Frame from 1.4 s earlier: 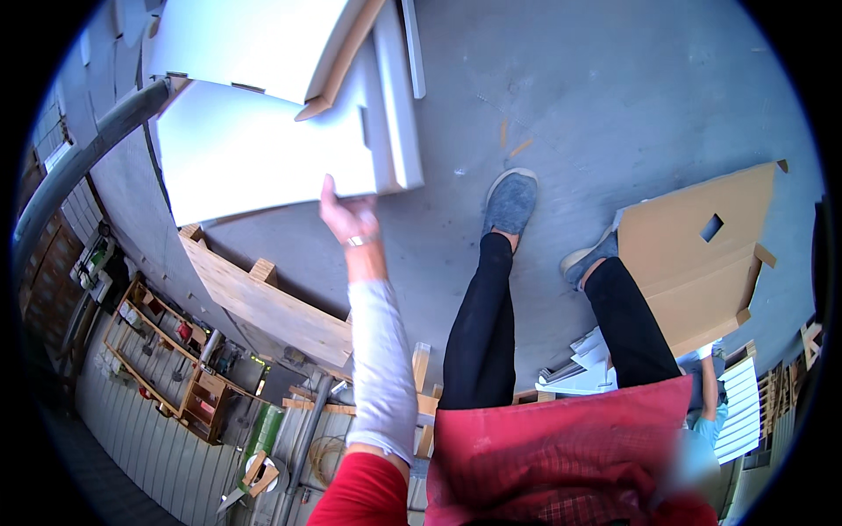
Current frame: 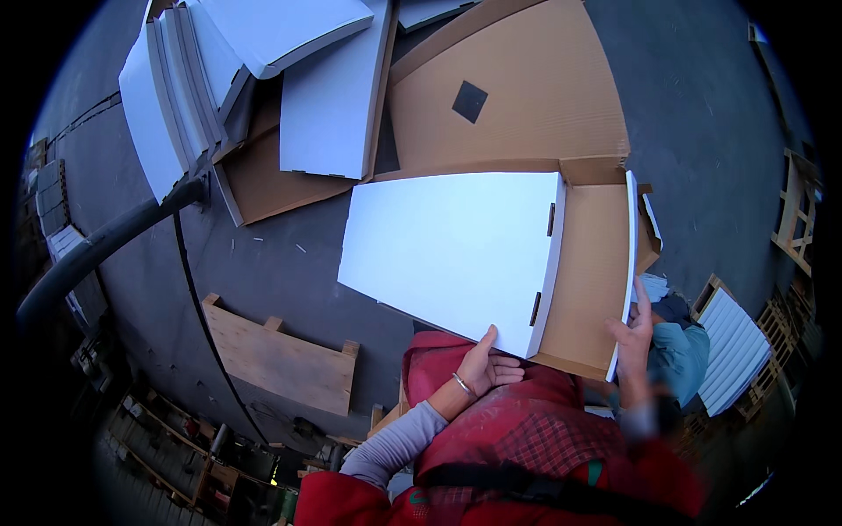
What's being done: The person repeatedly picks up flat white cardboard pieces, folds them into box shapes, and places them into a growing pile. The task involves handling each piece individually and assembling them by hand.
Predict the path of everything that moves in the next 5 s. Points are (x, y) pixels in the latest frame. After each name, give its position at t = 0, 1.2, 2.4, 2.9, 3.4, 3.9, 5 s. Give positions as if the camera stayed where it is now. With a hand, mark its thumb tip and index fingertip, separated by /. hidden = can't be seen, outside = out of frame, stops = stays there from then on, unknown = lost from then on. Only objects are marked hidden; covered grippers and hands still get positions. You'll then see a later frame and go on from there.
white cardboard box with diamond cutout: (480, 263) hidden (151, 283) hidden hidden hidden (754, 455)
left hand: (489, 324)/(510, 348) (746, 410)/(756, 383) (704, 341)/(686, 319) (712, 495)/(722, 455) (696, 471)/(718, 405) (715, 448)/(723, 395) unknown
right hand: (609, 319)/(634, 278) (721, 440)/(758, 376) (637, 432)/(659, 393) (627, 517)/(689, 503) (657, 470)/(693, 457) (649, 464)/(696, 441) (690, 397)/(754, 397)

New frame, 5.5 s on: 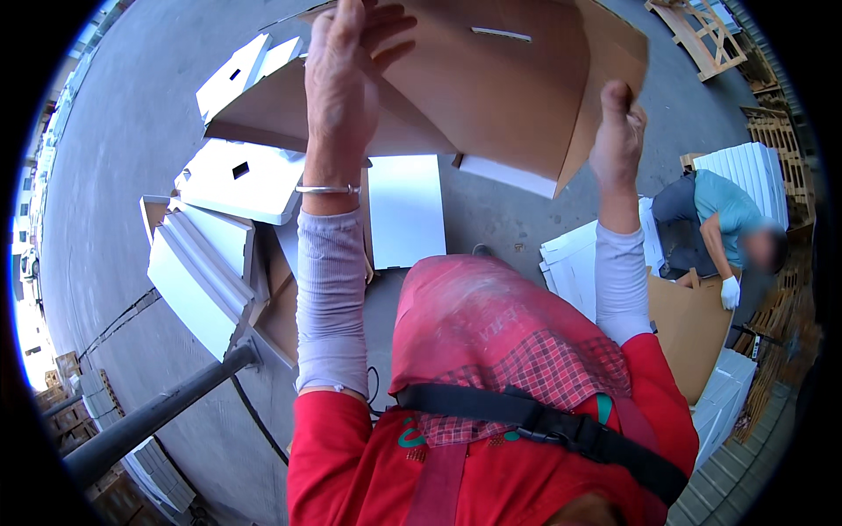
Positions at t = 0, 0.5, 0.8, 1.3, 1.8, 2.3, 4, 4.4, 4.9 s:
white cardboard box with diamond cutout: (460, 85) (366, 145) (318, 151) (421, 122) (416, 113) (400, 190) (569, 197) (587, 204) (529, 249)
white cardboard box with diamond cutout: (405, 210) (405, 210) (405, 210) (405, 210) (405, 210) (405, 210) (405, 210) (405, 210) (406, 231)
left hand: (349, 19)/(380, 7) (527, 188)/(499, 174) (471, 116)/(464, 111) (376, 63)/(386, 59) (313, 57)/(325, 33) (546, 136)/(524, 116) (418, 284)/(415, 290) (424, 268)/(419, 273) (386, 241)/(371, 243)
right hand: (599, 86)/(589, 68) (439, 36)/(419, 41) (484, 128)/(500, 57) (627, 164)/(684, 164) (595, 137)/(609, 133) (554, 180)/(553, 160) (677, 230)/(678, 231) (639, 292)/(638, 295) (600, 315)/(599, 315)

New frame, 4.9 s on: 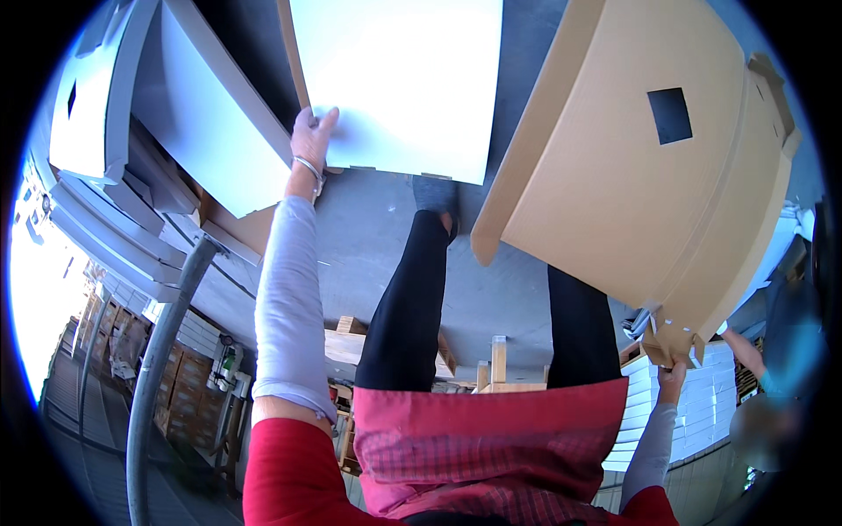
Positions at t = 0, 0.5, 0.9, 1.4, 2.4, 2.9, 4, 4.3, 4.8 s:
white cardboard box with diamond cutout: (651, 178) (662, 166) (675, 132) (675, 132) (675, 132) (675, 132) (675, 132) hidden hidden
white cardboard box with diamond cutout: (397, 82) (461, 68) (482, 17) (469, 6) (369, 153) hidden (46, 323) (260, 367) (277, 407)
left hand: (341, 119)/(316, 116) (409, 125)/(404, 125) (454, 102)/(423, 106) (454, 136)/(453, 126) unknown
right hand: (679, 349)/(679, 342) (680, 343)/(676, 341) (653, 333)/(659, 329) (631, 319)/(633, 307) unknown

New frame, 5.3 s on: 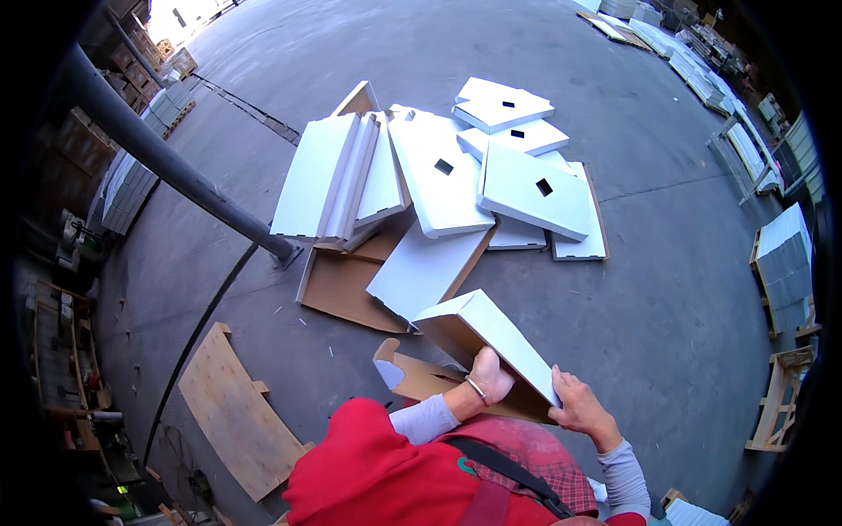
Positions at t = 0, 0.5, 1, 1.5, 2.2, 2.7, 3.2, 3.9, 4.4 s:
white cardboard box with diamond cutout: (474, 352) (476, 326) (491, 346) (488, 359) (498, 366) (514, 349) (508, 359) (517, 359) (548, 361)
left hand: (500, 332)/(512, 333) (514, 310)/(533, 312) (527, 331)/(541, 335) (493, 336)/(515, 340) (513, 342)/(531, 349) (529, 330)/(549, 334) (502, 339)/(526, 340) (535, 362)/(534, 345) (567, 340)/(567, 343)
right hand: (554, 406)/(557, 367) (539, 363)/(563, 332) (555, 390)/(561, 355) (542, 397)/(547, 355) (551, 403)/(557, 366) (553, 394)/(576, 360) (544, 394)/(556, 367) (544, 392)/(567, 359) (590, 383)/(589, 367)

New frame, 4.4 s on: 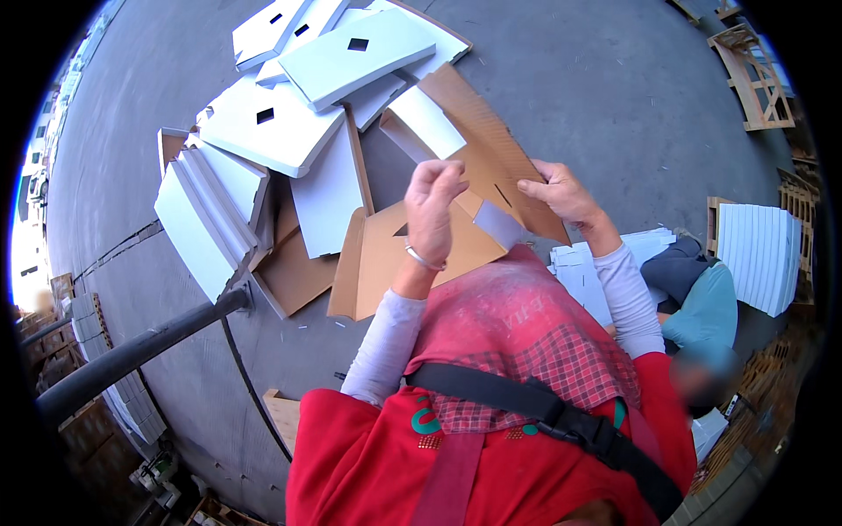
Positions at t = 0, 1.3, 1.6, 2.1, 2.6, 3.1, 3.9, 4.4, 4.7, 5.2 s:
white cardboard box with diamond cutout: (454, 197) (339, 113) (348, 75) (367, 167) (344, 175) (322, 263) (343, 272) (393, 223) (449, 171) (567, 181)
left hand: (443, 167)/(448, 168) (512, 120)/(502, 104) (562, 203)/(558, 175) (272, 87)/(310, 63) (403, 94)/(399, 92) (399, 169)/(403, 153) (455, 223)/(451, 193) (413, 191)/(403, 179) (483, 160)/(475, 154) (502, 188)/(499, 189)
right hand: (518, 183)/(505, 166) (594, 161)/(607, 112) (513, 101)/(544, 14) (547, 210)/(546, 159) (513, 177)/(535, 117) (475, 194)/(453, 163) (518, 244)/(496, 204) (476, 254)/(484, 186) (492, 220)/(497, 185) (602, 242)/(606, 232)

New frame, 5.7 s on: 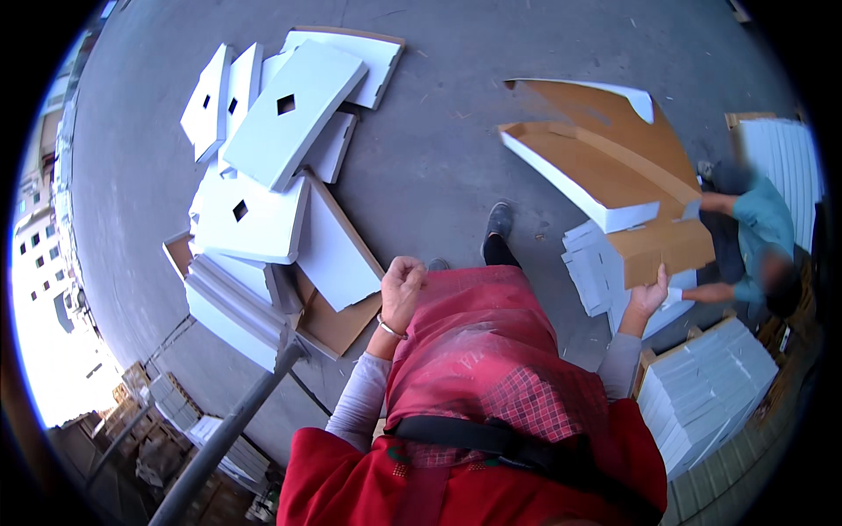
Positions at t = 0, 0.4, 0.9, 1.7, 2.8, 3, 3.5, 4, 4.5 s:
white cardboard box with diamond cutout: (612, 168) (594, 197) (594, 197) (594, 197) (594, 197) (594, 197) (594, 197) (594, 197) hidden
white cardboard box with diamond cutout: (293, 113) (293, 113) (291, 121) (312, 113) (489, 191) (480, 192) (484, 133) (477, 132) (539, 199)
left hand: (419, 266)/(420, 267) (363, 244)/(364, 245) (270, 188)/(266, 197) (289, 144)/(292, 154) (296, 178)/(321, 185) (262, 183)/(292, 180) (281, 192)/(290, 157) (293, 215)/(289, 166) (369, 263)/(349, 193)
right hand: (659, 265)/(663, 252) (598, 287)/(603, 283) (476, 240)/(484, 232) (387, 202)/(392, 189) (510, 164)/(476, 135) (515, 183)/(436, 137) unknown

